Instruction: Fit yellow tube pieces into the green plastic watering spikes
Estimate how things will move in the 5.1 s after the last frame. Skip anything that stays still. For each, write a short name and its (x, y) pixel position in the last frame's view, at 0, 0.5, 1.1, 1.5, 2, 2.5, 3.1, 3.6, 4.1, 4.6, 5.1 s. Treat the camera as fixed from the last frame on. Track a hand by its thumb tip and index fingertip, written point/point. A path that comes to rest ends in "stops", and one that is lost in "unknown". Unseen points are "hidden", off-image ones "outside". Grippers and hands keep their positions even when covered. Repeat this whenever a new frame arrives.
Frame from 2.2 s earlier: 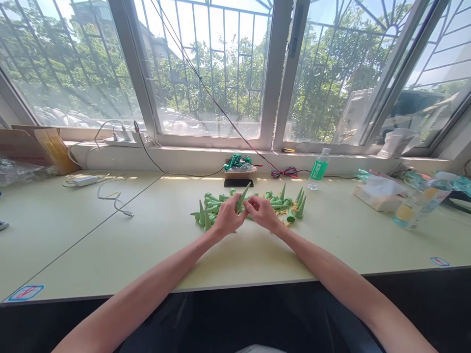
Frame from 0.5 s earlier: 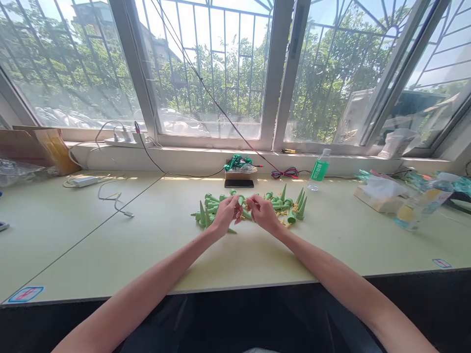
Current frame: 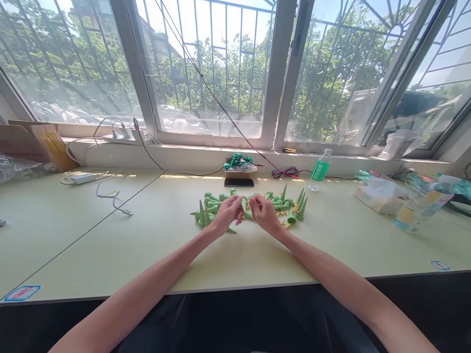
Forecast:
green plastic watering spike: (245, 205) (248, 210) (247, 212) (252, 219) (253, 212) (246, 208) (251, 212) (248, 202) (249, 201) (246, 202) (245, 203)
left hand: (246, 197)/(243, 203) (248, 201)/(247, 208) (247, 204)/(246, 212) (251, 210)/(251, 208) (252, 215)/(253, 209) (245, 201)/(251, 210) (250, 207)/(250, 220) (253, 212)/(250, 215) (251, 208)/(255, 210) (252, 207)/(249, 213) (251, 208)/(246, 214)
right hand: (250, 199)/(253, 208) (253, 203)/(253, 212) (254, 207)/(255, 217) (257, 208)/(259, 218) (258, 205)/(259, 217) (264, 201)/(265, 209) (255, 209)/(257, 217) (254, 208)/(260, 218) (249, 212)/(259, 219) (245, 218)/(259, 224) (245, 219)/(255, 225)

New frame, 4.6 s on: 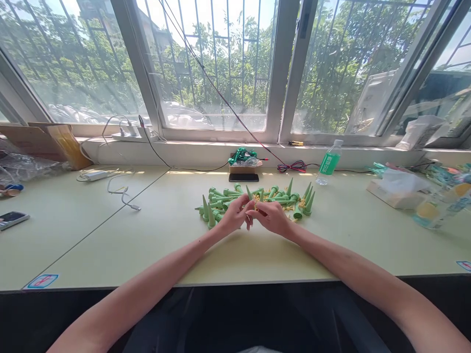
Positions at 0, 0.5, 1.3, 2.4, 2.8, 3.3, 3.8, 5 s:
green plastic watering spike: (249, 197) (249, 198) (250, 198) (250, 203) (250, 206) stops
left hand: (256, 202)/(253, 208) (255, 203)/(250, 209) (253, 199)/(249, 210) (254, 206)/(249, 210) (261, 210)/(249, 210) stops
right hand: (249, 213)/(263, 219) (249, 214)/(260, 220) (246, 215)/(260, 221) (270, 188)/(272, 197) (271, 187)/(273, 196) (269, 193)/(267, 194) (267, 196)/(264, 197) (265, 198)/(264, 200)

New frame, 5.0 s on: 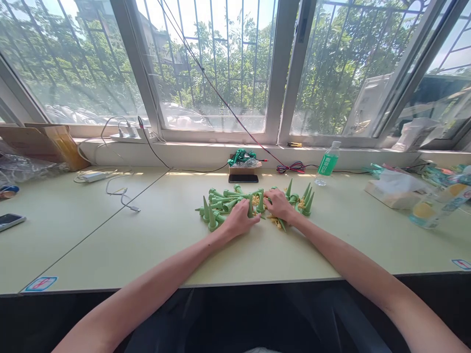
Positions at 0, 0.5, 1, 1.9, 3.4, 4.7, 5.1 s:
left hand: (260, 214)/(252, 214) (260, 215)/(251, 213) (259, 213)/(251, 213) (258, 210)/(249, 215) (248, 195)/(248, 210) stops

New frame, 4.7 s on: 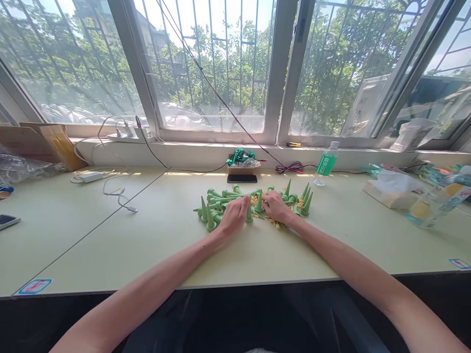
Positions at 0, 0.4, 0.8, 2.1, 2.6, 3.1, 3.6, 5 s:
green plastic watering spike: (249, 211) (249, 212) (249, 212) (239, 201) stops
small yellow tube piece: hidden hidden hidden (259, 197) (256, 198) (252, 201) (249, 202) (248, 204)
right hand: (263, 203)/(262, 206) (263, 203)/(263, 207) (264, 202)/(263, 205) (261, 196)/(260, 202) (258, 199)/(257, 204) (253, 203)/(252, 206) (252, 206)/(249, 206) (251, 207)/(251, 209)

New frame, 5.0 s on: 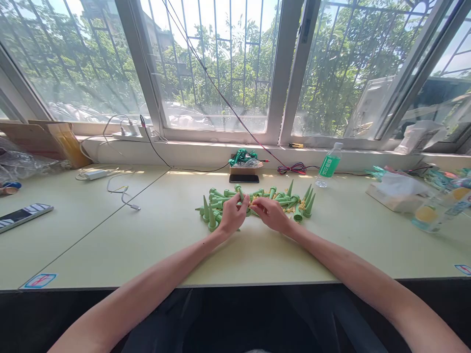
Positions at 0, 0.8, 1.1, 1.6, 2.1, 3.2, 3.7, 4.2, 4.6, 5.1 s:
right hand: (253, 207)/(253, 209) (253, 206)/(262, 215) (251, 209)/(253, 209) (251, 209)/(255, 211) (252, 209)/(258, 216) (252, 210)/(258, 216) (250, 214)/(259, 217) (250, 212)/(262, 221) stops

